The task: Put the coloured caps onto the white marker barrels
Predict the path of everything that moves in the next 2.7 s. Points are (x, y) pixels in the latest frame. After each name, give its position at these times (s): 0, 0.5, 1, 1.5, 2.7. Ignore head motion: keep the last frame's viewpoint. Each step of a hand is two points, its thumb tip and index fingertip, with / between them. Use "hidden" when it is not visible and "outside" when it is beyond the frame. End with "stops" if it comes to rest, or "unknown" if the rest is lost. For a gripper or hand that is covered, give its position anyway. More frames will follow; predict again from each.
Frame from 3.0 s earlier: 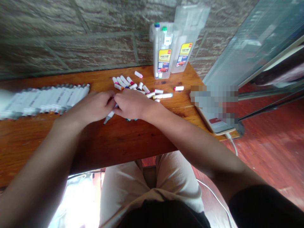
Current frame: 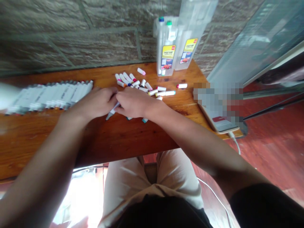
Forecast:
white marker barrel with grey tip: (114, 110) (113, 110) (113, 110) (114, 110) (107, 106)
left hand: (117, 97)/(119, 100) (117, 98)/(119, 101) (116, 99)/(119, 97) (117, 98)/(119, 100) (123, 86)/(119, 96)
right hand: (116, 106)/(121, 105) (117, 106)/(122, 105) (115, 106)/(120, 105) (115, 107)/(121, 107) (111, 111)/(117, 112)

